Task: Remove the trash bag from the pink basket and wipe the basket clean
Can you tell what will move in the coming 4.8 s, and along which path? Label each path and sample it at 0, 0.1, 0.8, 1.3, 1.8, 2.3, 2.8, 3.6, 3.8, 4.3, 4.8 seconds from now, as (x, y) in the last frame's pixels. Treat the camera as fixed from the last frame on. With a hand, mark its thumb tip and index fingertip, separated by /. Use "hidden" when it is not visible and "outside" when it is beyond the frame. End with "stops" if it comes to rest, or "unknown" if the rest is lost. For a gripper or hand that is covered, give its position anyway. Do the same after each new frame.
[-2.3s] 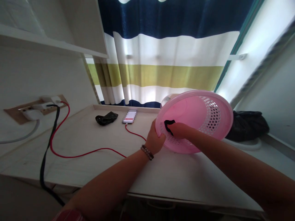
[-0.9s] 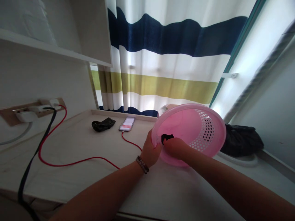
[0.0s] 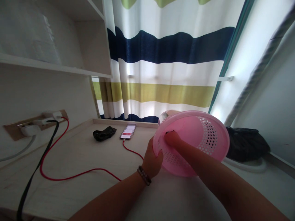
small black cloth: (170, 133) (168, 136) (171, 133) (170, 135) (169, 137) (168, 133) (167, 141) (171, 134) stops
right hand: (168, 138)/(167, 138) (169, 143)/(168, 143) (171, 140)/(169, 140) (169, 141)/(168, 142) (169, 144)/(169, 143) (169, 137)/(168, 139) (168, 146)/(168, 146) (169, 141)/(168, 140) unknown

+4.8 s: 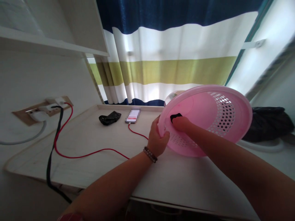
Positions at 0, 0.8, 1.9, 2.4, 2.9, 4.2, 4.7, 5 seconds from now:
pink plastic basket: (204, 120) (201, 118) (200, 119) (200, 118) (199, 117) stops
small black cloth: (175, 117) (172, 118) (173, 118) (175, 119) (178, 123) (180, 123) (184, 126) (182, 125)
left hand: (167, 133)/(161, 117) (168, 135)/(166, 117) (167, 134)/(167, 118) (168, 134)/(166, 117) (169, 136)/(167, 122) (170, 136)/(166, 120) stops
right hand: (174, 122)/(174, 124) (173, 124)/(171, 121) (173, 122)/(173, 122) (172, 125)/(174, 123) (177, 134)/(173, 121) (180, 135)/(173, 121) (184, 128)/(178, 123) (183, 138)/(180, 137)

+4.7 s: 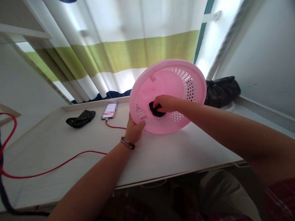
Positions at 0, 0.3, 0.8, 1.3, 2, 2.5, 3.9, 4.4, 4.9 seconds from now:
right hand: (159, 112)/(154, 108) (160, 121)/(158, 121) (162, 119)/(159, 119) (163, 123)/(160, 123) (163, 116)/(162, 118) (164, 122)/(161, 123) (171, 115)/(179, 121) (167, 103)/(169, 107) (159, 118)/(156, 122)

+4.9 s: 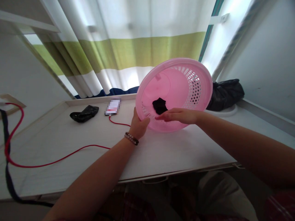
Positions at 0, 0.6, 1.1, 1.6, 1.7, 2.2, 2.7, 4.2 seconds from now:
small black cloth: (160, 106) (160, 107) (160, 107) (160, 108) (162, 111) (160, 109) (155, 103) (154, 103)
right hand: (165, 115)/(161, 119) (167, 108)/(162, 102) unknown

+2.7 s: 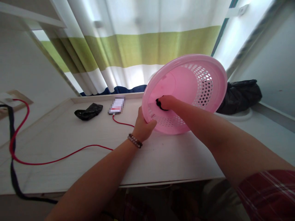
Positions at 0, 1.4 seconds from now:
right hand: (160, 106)/(160, 104) (160, 100)/(161, 100)

